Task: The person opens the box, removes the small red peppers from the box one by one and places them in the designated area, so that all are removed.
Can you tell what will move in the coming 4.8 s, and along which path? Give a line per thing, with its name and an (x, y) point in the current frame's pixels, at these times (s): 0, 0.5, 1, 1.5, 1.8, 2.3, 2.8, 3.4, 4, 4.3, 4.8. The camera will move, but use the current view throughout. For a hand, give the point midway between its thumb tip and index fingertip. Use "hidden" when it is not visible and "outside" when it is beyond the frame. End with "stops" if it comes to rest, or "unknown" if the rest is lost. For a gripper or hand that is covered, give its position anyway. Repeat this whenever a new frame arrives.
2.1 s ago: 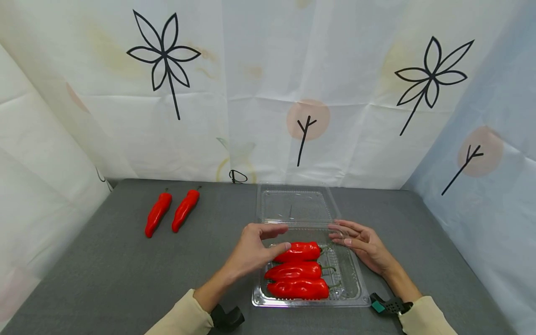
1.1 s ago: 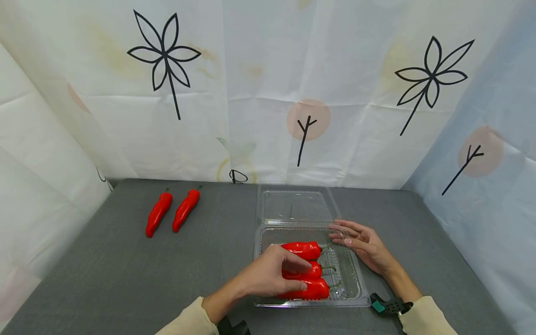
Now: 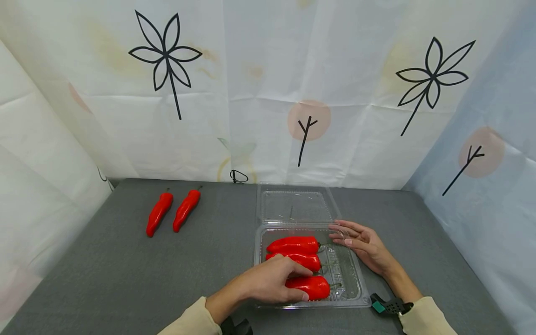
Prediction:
red pepper: (302, 288) (301, 289) (304, 290) (307, 277) (306, 273) (305, 261) (294, 242) (260, 209) (226, 198) (220, 200) (208, 206)
left hand: (310, 291) (310, 292) (312, 293) (312, 278) (311, 276) (310, 262) (297, 241) (261, 209) (227, 194) (220, 195) (208, 201)

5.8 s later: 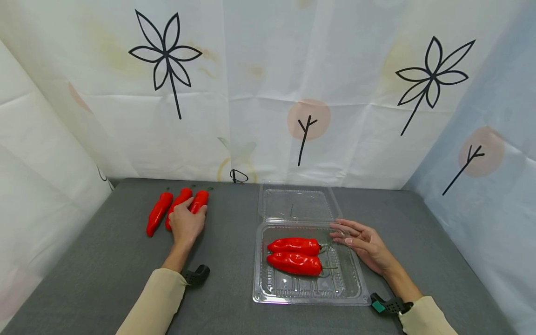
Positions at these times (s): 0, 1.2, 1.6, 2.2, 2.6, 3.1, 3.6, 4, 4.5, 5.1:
left hand: (196, 201) (191, 201) (189, 200) (200, 193) (217, 191) (248, 202) (283, 229) (303, 255) (304, 266) (303, 270)

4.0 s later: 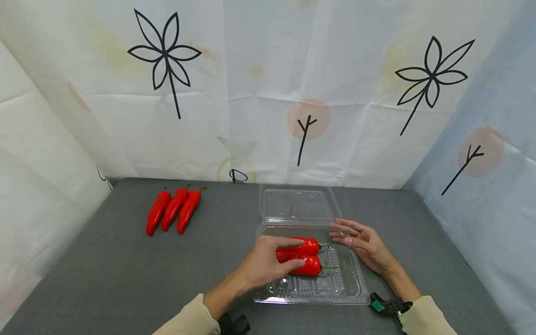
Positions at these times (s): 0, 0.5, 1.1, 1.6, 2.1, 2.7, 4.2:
red pepper: (296, 264) (296, 264) (294, 266) (297, 278) (297, 280) (301, 273) (255, 207)
left hand: (303, 255) (304, 266) (302, 270) (303, 282) (302, 284) (308, 275) (255, 202)

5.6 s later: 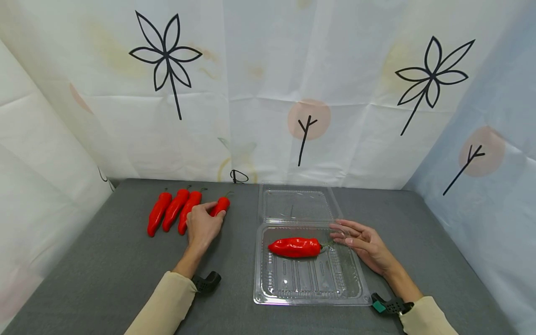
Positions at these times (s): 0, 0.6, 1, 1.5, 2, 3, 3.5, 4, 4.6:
red pepper: (214, 214) (209, 212) (205, 212) stops
left hand: (218, 206) (212, 206) (206, 205) (204, 204) (205, 203) (220, 196) (241, 200) (263, 212) (292, 239)

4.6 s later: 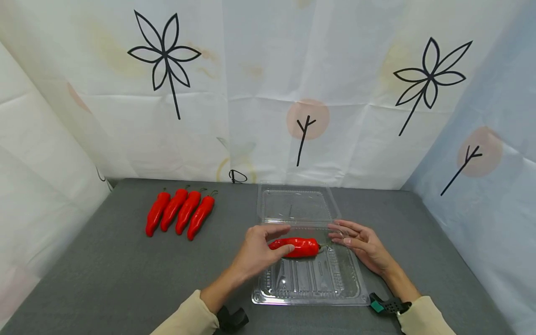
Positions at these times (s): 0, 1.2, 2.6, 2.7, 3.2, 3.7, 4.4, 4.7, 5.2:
red pepper: (294, 248) (294, 248) (299, 257) (299, 257) (299, 255) (303, 249) (304, 243) (300, 237) (288, 224)
left hand: (290, 239) (301, 249) (305, 258) (305, 260) (305, 257) (308, 251) (308, 244) (304, 236) (290, 224)

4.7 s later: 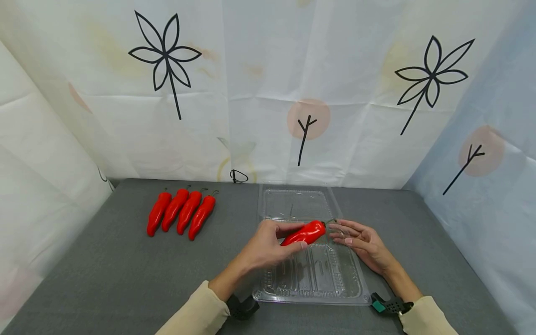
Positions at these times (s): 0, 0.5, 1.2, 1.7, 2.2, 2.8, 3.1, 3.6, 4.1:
red pepper: (301, 237) (290, 224) (252, 207) (232, 206) (227, 215) (223, 215) (219, 214) (214, 214) hidden
left hand: (305, 236) (291, 224) (253, 205) (233, 203) (228, 209) (224, 209) (220, 209) (215, 208) unknown

